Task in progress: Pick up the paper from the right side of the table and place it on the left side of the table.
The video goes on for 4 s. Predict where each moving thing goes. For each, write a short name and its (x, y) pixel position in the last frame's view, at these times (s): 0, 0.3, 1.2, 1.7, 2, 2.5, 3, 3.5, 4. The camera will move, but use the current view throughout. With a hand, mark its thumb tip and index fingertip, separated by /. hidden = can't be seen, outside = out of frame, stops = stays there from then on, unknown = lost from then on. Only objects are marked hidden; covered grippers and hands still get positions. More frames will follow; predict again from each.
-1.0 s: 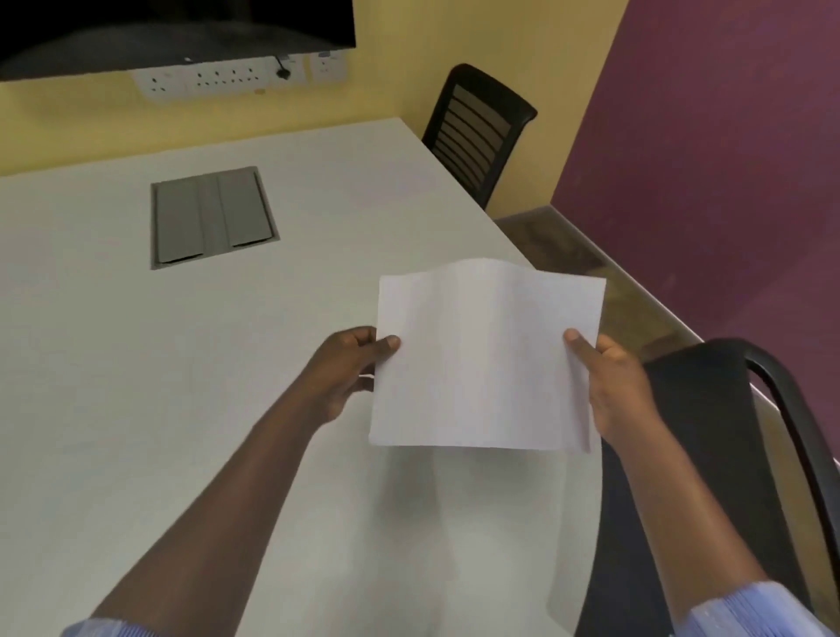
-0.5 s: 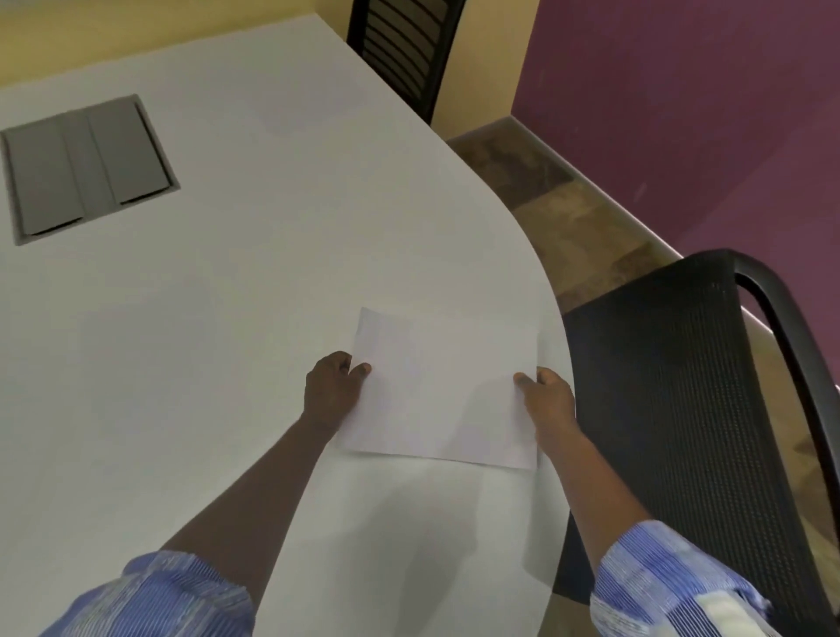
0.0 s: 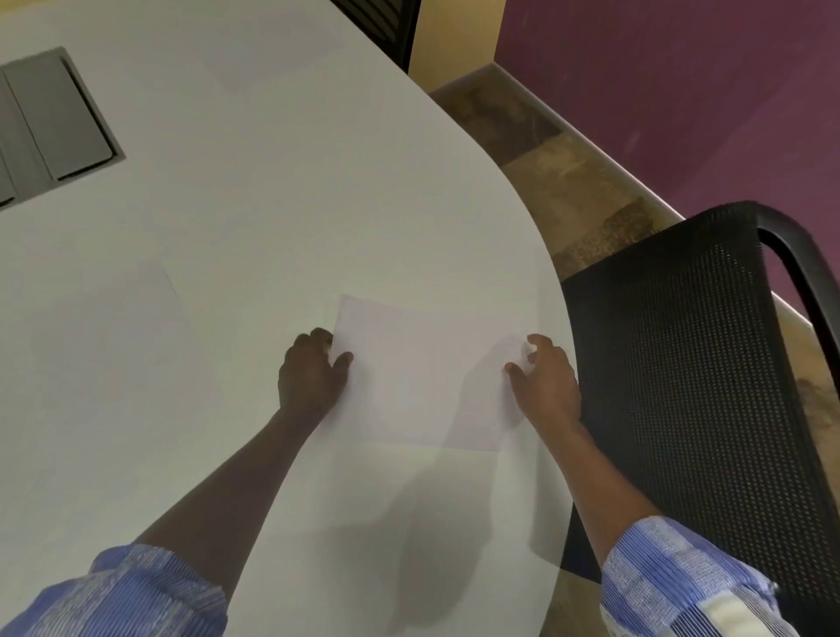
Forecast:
white paper sheet: (428, 377) (426, 380) (404, 371) (404, 371) (404, 371) (404, 371) (404, 371) hidden hidden
white paper sheet: (112, 368) (112, 368) (112, 368) (112, 368) (112, 368) (105, 363) (28, 359) outside hidden
left hand: (348, 355)/(331, 350) (358, 404)/(341, 327) (302, 356)/(254, 306) (110, 477)/(64, 486) (140, 472)/(82, 475) (109, 415)/(34, 445) outside unknown
right hand: (509, 363)/(529, 339) (481, 414)/(509, 341) (418, 349)/(449, 300) (164, 448)/(158, 389) (169, 458)/(178, 402) (173, 459)/(177, 403) (91, 471)/(108, 388) unknown

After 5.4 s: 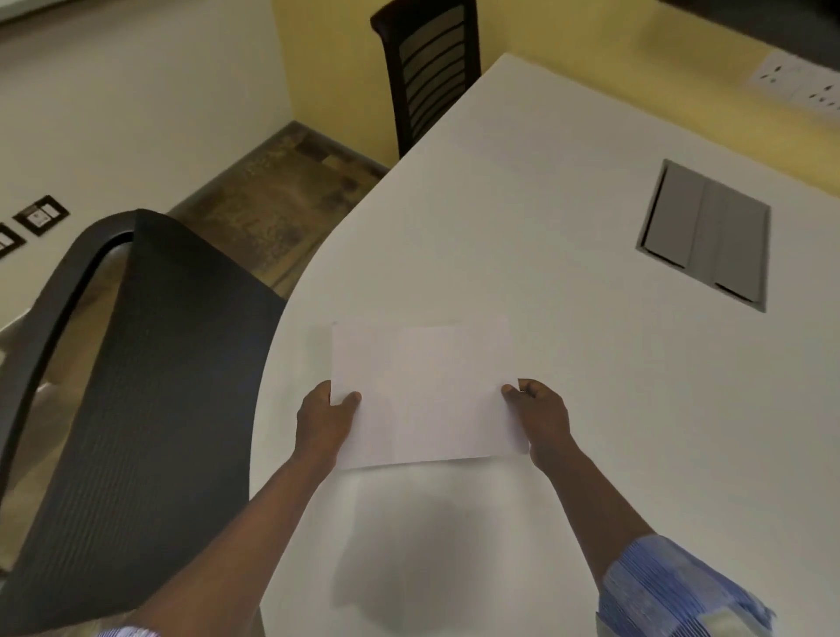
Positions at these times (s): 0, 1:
left hand: (353, 392)/(352, 391) (390, 419)/(358, 375)
right hand: (506, 388)/(503, 392) (466, 427)/(485, 384)

